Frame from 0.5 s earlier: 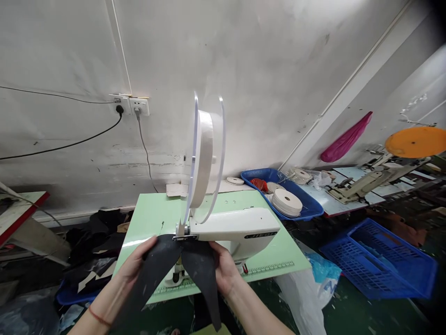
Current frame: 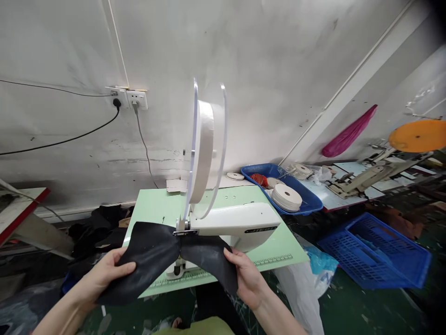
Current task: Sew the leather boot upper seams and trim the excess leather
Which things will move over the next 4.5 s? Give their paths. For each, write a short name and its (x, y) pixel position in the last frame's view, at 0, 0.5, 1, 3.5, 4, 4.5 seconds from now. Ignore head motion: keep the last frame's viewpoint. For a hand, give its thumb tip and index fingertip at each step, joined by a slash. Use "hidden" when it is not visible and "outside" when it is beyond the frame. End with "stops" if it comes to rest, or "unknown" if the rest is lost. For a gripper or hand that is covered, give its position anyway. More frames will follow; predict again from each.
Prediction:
black leather boot upper: (178, 256) (168, 235) (164, 229) (156, 215) (140, 247) (148, 296)
small thread snips: hidden hidden hidden hidden (216, 271) (249, 258)
left hand: (140, 261)/(146, 251) (148, 232)/(155, 223) (159, 226)/(156, 199) (170, 215)/(172, 222) (143, 236)/(145, 240) (154, 292)/(151, 273)
right hand: (222, 246)/(217, 244) (214, 226)/(210, 222) (210, 246)/(208, 250) unknown

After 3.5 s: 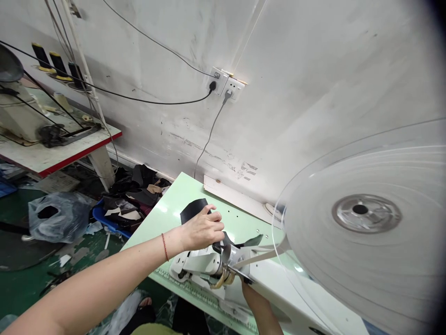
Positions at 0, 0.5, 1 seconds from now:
black leather boot upper: (202, 219) (177, 245) (174, 321)
small thread snips: hidden (224, 314) (264, 326)
left hand: (218, 231)/(215, 238) (185, 237)/(182, 239) (186, 332)/(179, 286)

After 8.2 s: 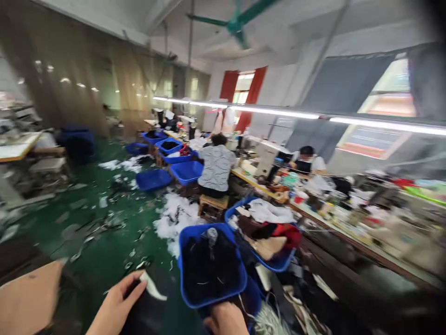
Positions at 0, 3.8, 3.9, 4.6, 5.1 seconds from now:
black leather boot upper: (164, 312) (172, 129) (173, 131) (175, 131) (176, 134)
left hand: (152, 279)/(154, 278) (171, 125)/(172, 127) (172, 126)/(174, 128) (174, 130)/(174, 131) (180, 134)/(181, 135)

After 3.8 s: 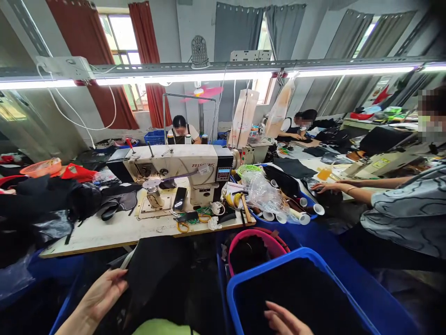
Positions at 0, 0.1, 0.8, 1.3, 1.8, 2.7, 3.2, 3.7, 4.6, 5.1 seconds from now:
black leather boot upper: (159, 277) (175, 270) (124, 236) (126, 238) (127, 235) hidden hidden (129, 237) stops
wooden-handled hammer: (245, 207) (245, 207) (245, 207) (245, 207) (245, 207) (243, 202) (229, 207) (212, 214) (175, 226) (174, 227)
left hand: (130, 271)/(133, 259) (143, 264)/(144, 251) (117, 240)/(116, 243) (145, 222)/(150, 221) (147, 225)/(151, 224) unknown

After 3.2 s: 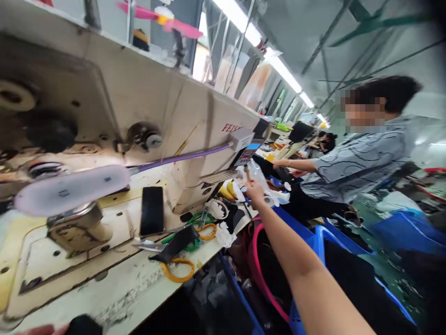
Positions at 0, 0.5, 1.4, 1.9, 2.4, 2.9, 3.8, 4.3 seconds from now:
wooden-handled hammer: (237, 206) (231, 225) (147, 277) (145, 279) (134, 289) (133, 295) (121, 298) (120, 305)

